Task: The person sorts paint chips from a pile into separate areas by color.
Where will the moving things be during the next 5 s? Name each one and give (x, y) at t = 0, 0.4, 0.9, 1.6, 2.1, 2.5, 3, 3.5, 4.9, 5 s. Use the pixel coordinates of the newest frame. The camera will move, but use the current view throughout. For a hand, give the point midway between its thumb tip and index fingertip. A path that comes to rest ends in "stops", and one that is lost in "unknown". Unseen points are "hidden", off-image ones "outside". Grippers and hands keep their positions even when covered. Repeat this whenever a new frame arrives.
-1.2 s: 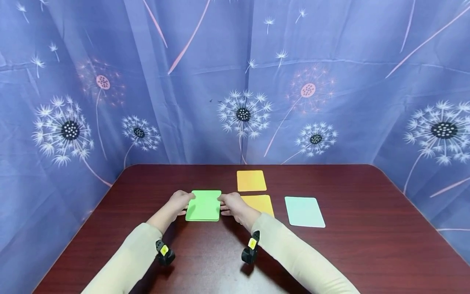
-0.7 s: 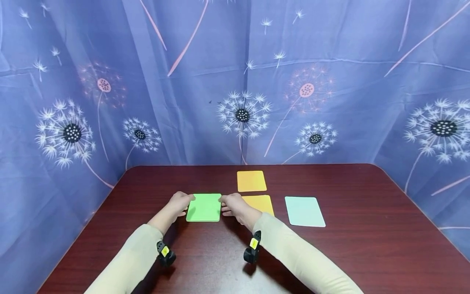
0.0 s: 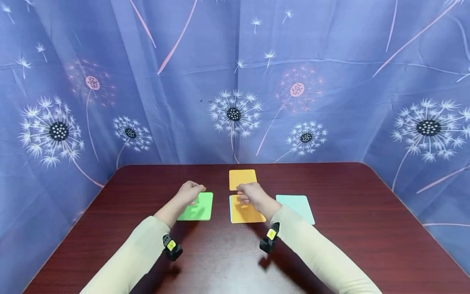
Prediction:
orange square paint chip: (248, 208) (248, 208) (248, 208) (248, 209) (249, 209) (247, 202) (247, 186) (243, 168) (242, 178) (243, 178)
left hand: (205, 189) (222, 190) (233, 199) (233, 203) (233, 203) (231, 196) (232, 180) (231, 163) (232, 173) (232, 173)
right hand: (238, 189) (256, 191) (266, 195) (265, 198) (266, 199) (265, 193) (264, 175) (260, 159) (256, 169) (256, 170)

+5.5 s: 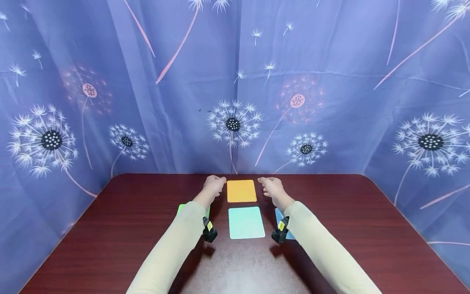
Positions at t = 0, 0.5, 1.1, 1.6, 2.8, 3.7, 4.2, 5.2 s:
light blue square paint chip: (246, 222) (246, 222) (246, 222) (247, 222) (248, 223) (259, 216) (281, 217) (296, 222)
left hand: (226, 182) (229, 194) (232, 215) (233, 217) (234, 217) (245, 207) (267, 207) (283, 214)
right hand: (263, 180) (262, 197) (265, 212) (265, 213) (265, 215) (274, 211) (298, 213) (311, 216)

